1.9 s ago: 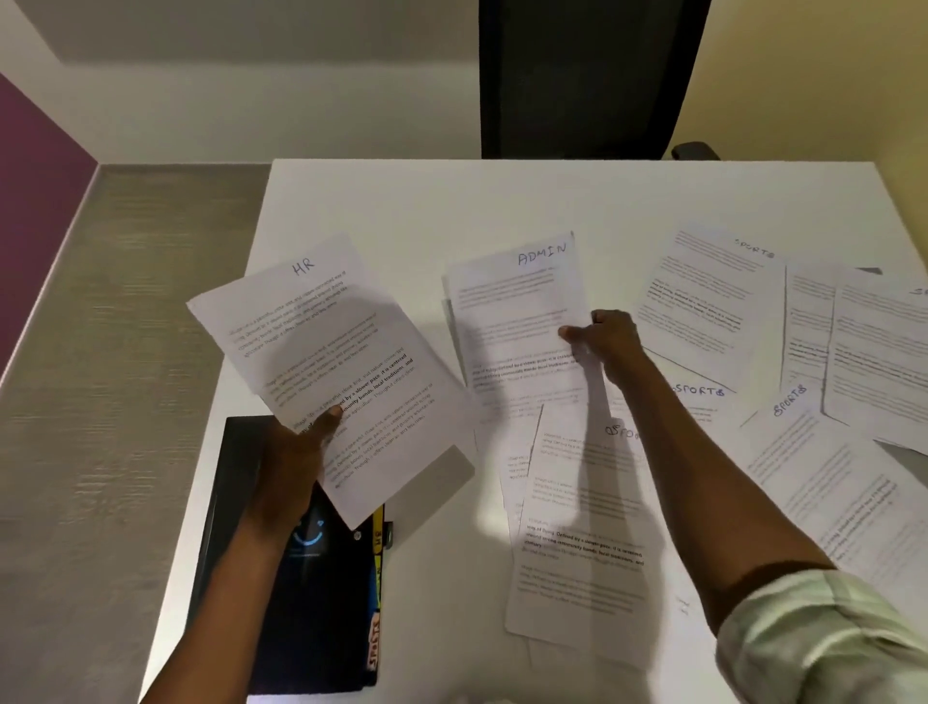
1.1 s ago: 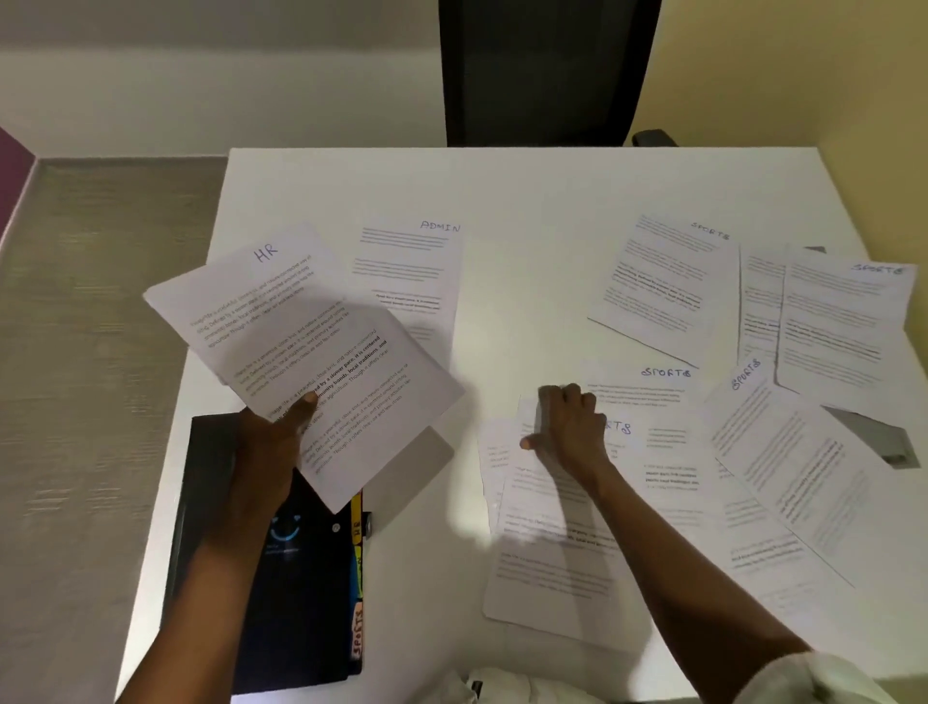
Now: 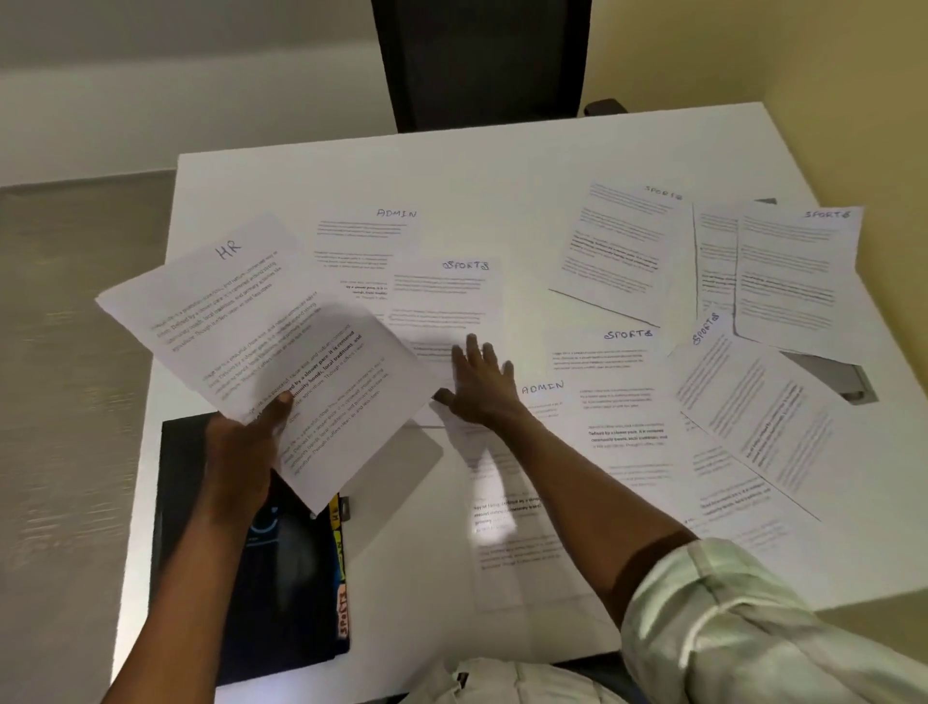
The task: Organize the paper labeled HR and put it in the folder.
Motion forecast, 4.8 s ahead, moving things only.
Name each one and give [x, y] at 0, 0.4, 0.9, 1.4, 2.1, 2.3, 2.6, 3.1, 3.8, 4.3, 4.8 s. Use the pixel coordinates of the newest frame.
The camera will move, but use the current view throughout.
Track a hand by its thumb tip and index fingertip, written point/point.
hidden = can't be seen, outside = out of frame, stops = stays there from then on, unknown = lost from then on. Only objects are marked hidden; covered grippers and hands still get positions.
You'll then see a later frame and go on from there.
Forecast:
stack of HR papers: [273, 359] [326, 339] [403, 340] [481, 361] [482, 391] [465, 391] [408, 396] [317, 442] [415, 385] [526, 403] [594, 414]
SPORTS sheet: [442, 337] [467, 294] stops
ADMIN sheet: [529, 501] [552, 470] [550, 536] stops
SPORTS sheet: [621, 421] [621, 421] [603, 399] hidden hidden hidden [618, 431] [618, 431] [618, 431] [618, 431] hidden
HR sheet: [732, 494] [732, 494] [732, 494] [590, 537] [561, 548] [561, 548] [591, 535] [572, 495] [679, 477] outside [757, 460]
ADMIN sheet: hidden hidden hidden [650, 441] [751, 453] [786, 465] stops
left hand: [288, 397]/[285, 381] [339, 377]/[329, 368] [414, 377]/[400, 368] [486, 407]/[480, 395] [496, 442]/[478, 429] [487, 443]/[463, 433] [440, 463]/[411, 426] [357, 497]/[319, 466] [421, 427]/[403, 422] [503, 426]/[488, 407] [609, 449]/[616, 457]
right hand: [436, 392]/[463, 346] [443, 446]/[496, 411] [494, 428]/[529, 403] [546, 468]/[566, 432] [696, 466]/[699, 439] [589, 539]/[581, 485] [627, 519]/[616, 500] [598, 500]/[605, 482] [715, 490]/[717, 491] [910, 404]/outside [769, 456]/[781, 431]

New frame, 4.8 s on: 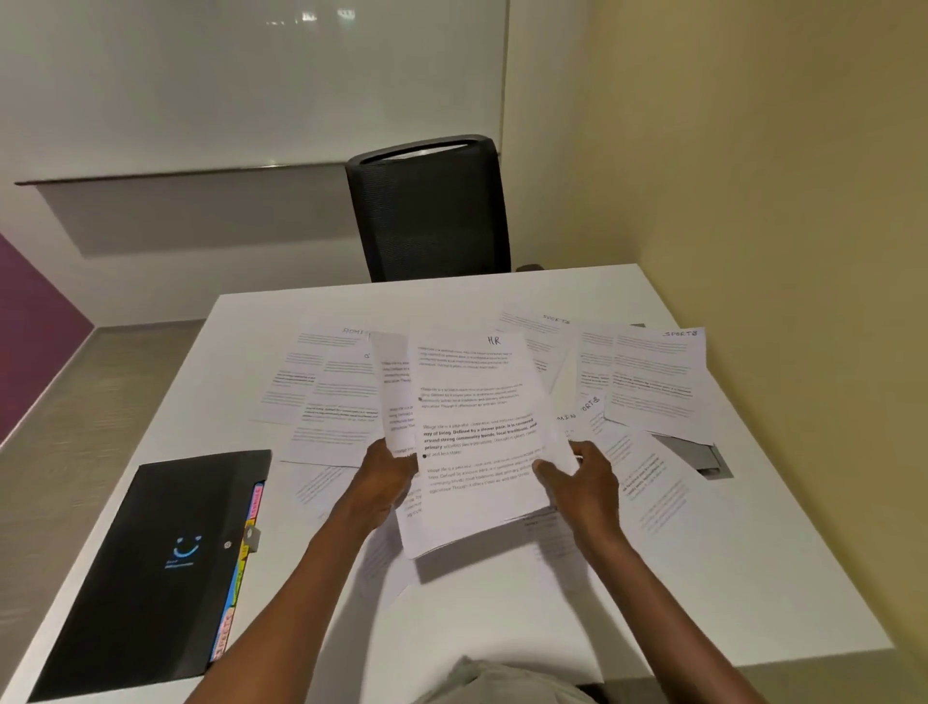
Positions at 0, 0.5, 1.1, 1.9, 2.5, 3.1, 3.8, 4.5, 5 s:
stack of HR papers: [413, 428] [489, 450] [491, 410] [477, 442] [472, 405] [469, 442] [381, 469] [367, 452] [321, 421]
HR sheet: [481, 435] [492, 452] hidden hidden hidden hidden hidden hidden hidden
left hand: [428, 459]/[427, 461] [457, 469]/[461, 477] [451, 429]/[442, 413] [445, 454]/[439, 443] [437, 425]/[424, 410] [441, 479]/[427, 458] [202, 505]/[191, 502] [260, 505]/[212, 478] [217, 485]/[212, 477]
right hand: [536, 461]/[559, 451] [515, 443]/[522, 415] [528, 425]/[545, 403] [513, 463]/[523, 444] [507, 434]/[515, 412] [498, 481]/[507, 458] [390, 490]/[413, 472] [369, 473]/[394, 455] [345, 441]/[358, 434]

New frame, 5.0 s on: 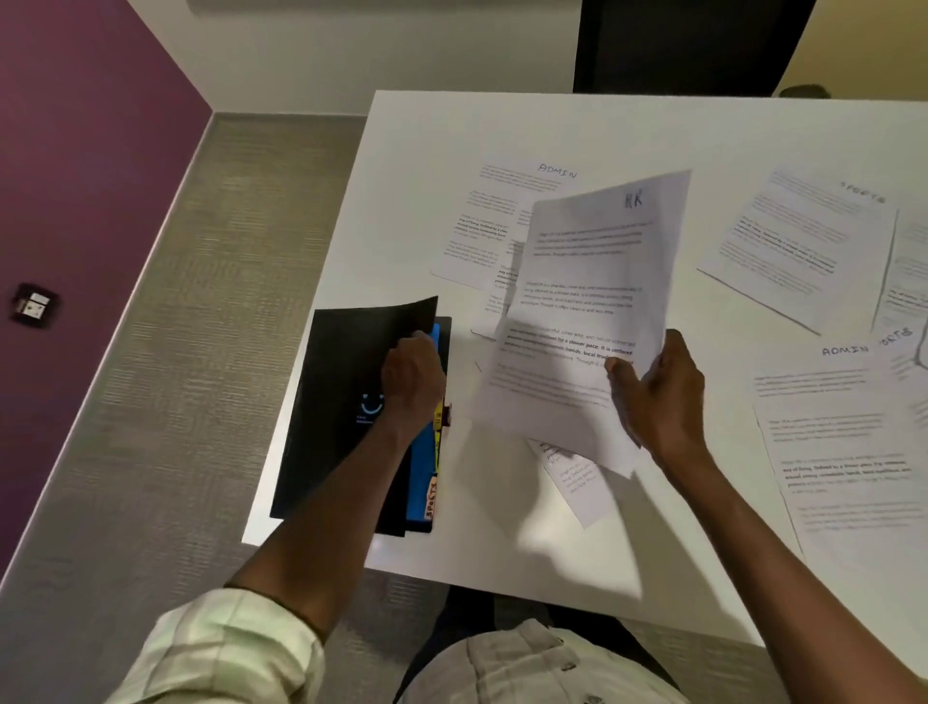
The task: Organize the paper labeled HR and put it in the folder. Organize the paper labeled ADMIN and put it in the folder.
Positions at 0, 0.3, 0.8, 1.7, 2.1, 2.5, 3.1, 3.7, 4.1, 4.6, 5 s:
stack of HR papers: [583, 322] [479, 304] [401, 377] [402, 439] hidden hidden hidden hidden hidden hidden hidden
left hand: [426, 360]/[418, 348] [389, 334]/[378, 331] [358, 308]/[355, 289] [407, 346]/[410, 343] [432, 386]/[423, 369] [461, 360]/[458, 343] [553, 370]/[536, 349] [560, 395]/[545, 385] [503, 321]/[499, 317] [486, 235]/[435, 223] [483, 243]/[452, 237]
right hand: [621, 360]/[641, 354] [524, 341]/[536, 324] [416, 377]/[435, 353] [438, 413]/[444, 405] [511, 441]/[509, 443] [547, 431]/[542, 438] [694, 428]/[686, 428] [709, 408]/[709, 413] [601, 348]/[603, 305] [585, 379]/[584, 328] [586, 351]/[584, 315]

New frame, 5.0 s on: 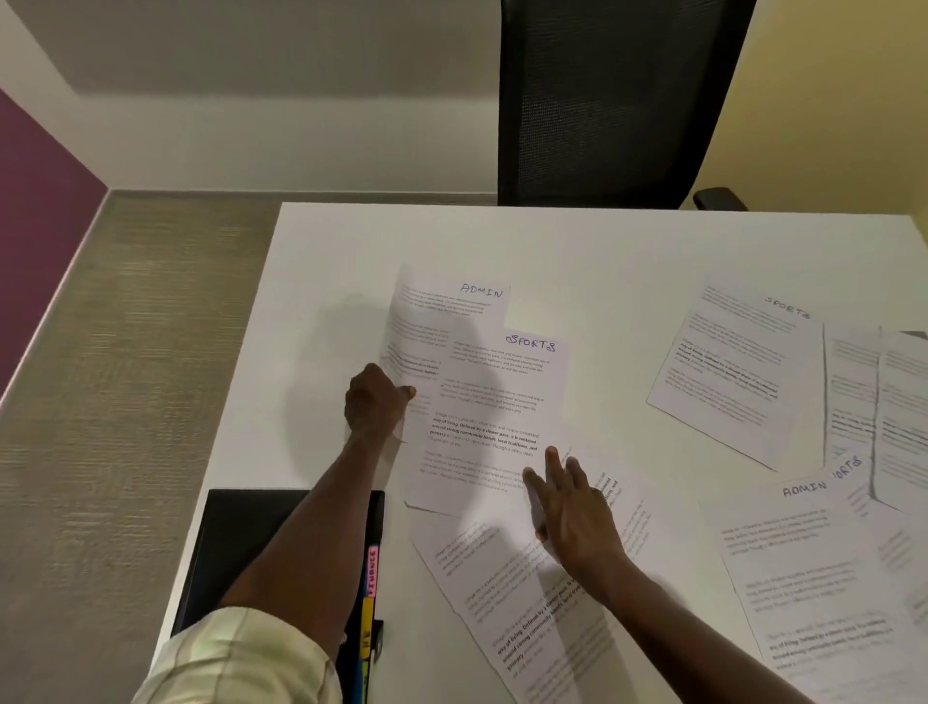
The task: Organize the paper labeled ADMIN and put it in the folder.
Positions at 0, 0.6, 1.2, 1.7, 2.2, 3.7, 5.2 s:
ADMIN paper stack: [432, 341] [408, 314] [624, 525] [704, 610] [717, 617] [848, 558] [831, 550]
ADMIN sheet: [815, 588] [815, 588] [815, 588] [790, 592] [769, 588] hidden hidden
left hand: [413, 388]/[377, 379] [410, 387]/[374, 376] [630, 582]/[606, 545] [718, 668]/[690, 622] [719, 668]/[703, 635] [901, 638]/[868, 600] [876, 581]/[823, 551]
right hand: [541, 517]/[533, 471] [550, 435]/[553, 469] [752, 606]/[750, 586] [894, 665]/[921, 647] [882, 671]/[927, 634] outside outside

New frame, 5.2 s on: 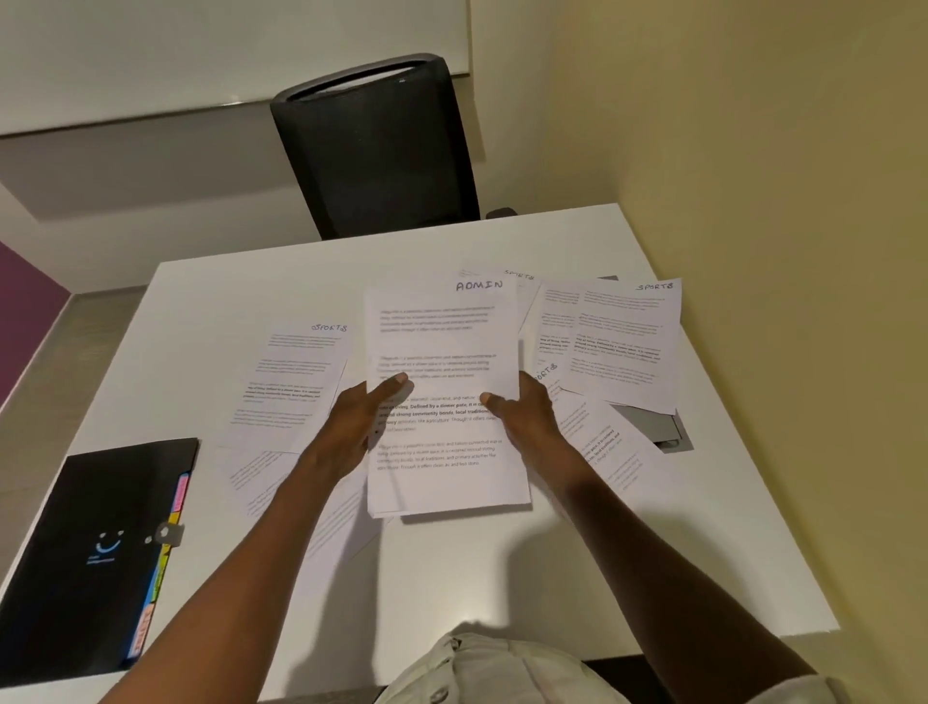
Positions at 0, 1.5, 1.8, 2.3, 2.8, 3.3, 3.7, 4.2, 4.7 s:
ADMIN paper stack: [445, 395] [392, 428] [398, 431] [415, 436] [424, 428] [438, 417] [433, 425] [439, 425] [441, 411]
SPORTS sheet: [597, 447] [508, 485] [506, 528] stops
SPORTS sheet: [624, 343] [616, 367] [602, 383] [604, 385] [662, 382] [566, 428] stops
ADMIN sheet: [555, 328] [555, 336] [574, 351] [574, 351] [574, 351] [574, 351] [616, 328] [606, 314] [640, 274]
left hand: [409, 383]/[411, 385] [361, 422]/[360, 428] [367, 419]/[364, 420] [382, 426]/[382, 424] [395, 416]/[394, 415] [405, 405]/[405, 403] [401, 414]/[402, 413] [403, 420]/[405, 414] [406, 406]/[405, 397]
right hand: [486, 396]/[494, 377] [514, 407]/[529, 412] [586, 411]/[628, 407] [627, 434]/[662, 430] [686, 440]/[689, 453] [618, 430]/[641, 448] [598, 395]/[627, 403] [616, 377]/[607, 387] [694, 280]/[685, 270]

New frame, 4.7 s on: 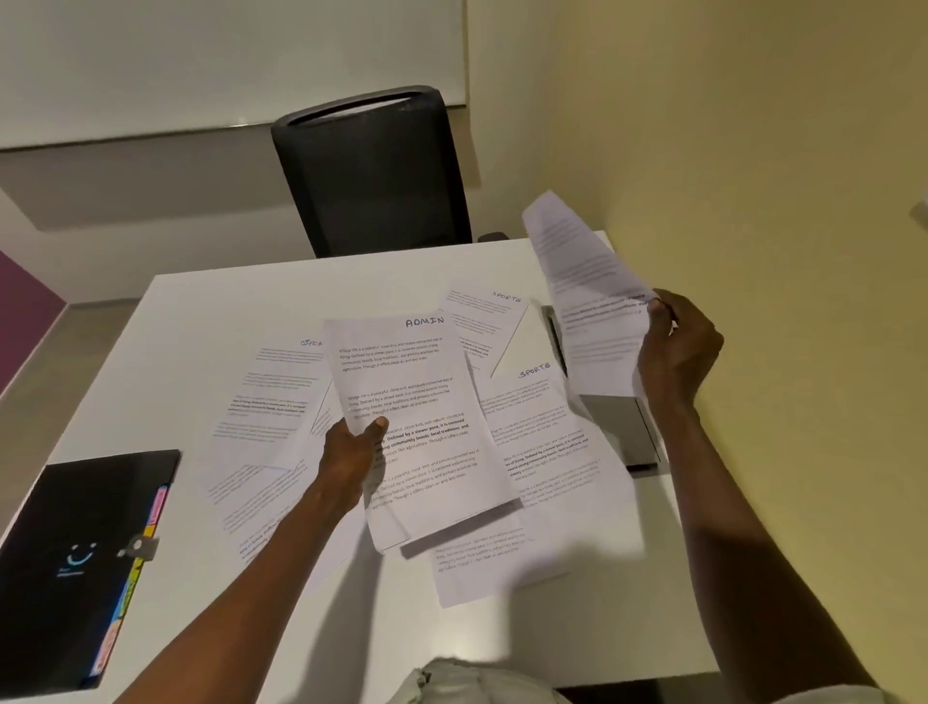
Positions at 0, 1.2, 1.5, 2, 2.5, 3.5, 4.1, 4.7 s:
ADMIN paper stack: [420, 427] [389, 416] [405, 460] [353, 458] [189, 488] [113, 445] [157, 421] [186, 421]
ADMIN sheet: [276, 515] [276, 515] [276, 515] [276, 515] [313, 541] [322, 498] [440, 447] [405, 420]
left hand: [386, 421]/[386, 412] [362, 431]/[351, 413] [386, 485]/[372, 470] [325, 463]/[320, 452] [154, 501]/[143, 491] [92, 458]/[90, 443] [138, 425]/[134, 421] [157, 421]/[158, 419]
right hand: [664, 305]/[656, 295] [443, 419]/[451, 401] [443, 478]/[450, 456] [418, 471]/[418, 464] [349, 527]/[351, 490] [371, 493]/[375, 497] [481, 463]/[498, 463] [445, 462]/[445, 467]

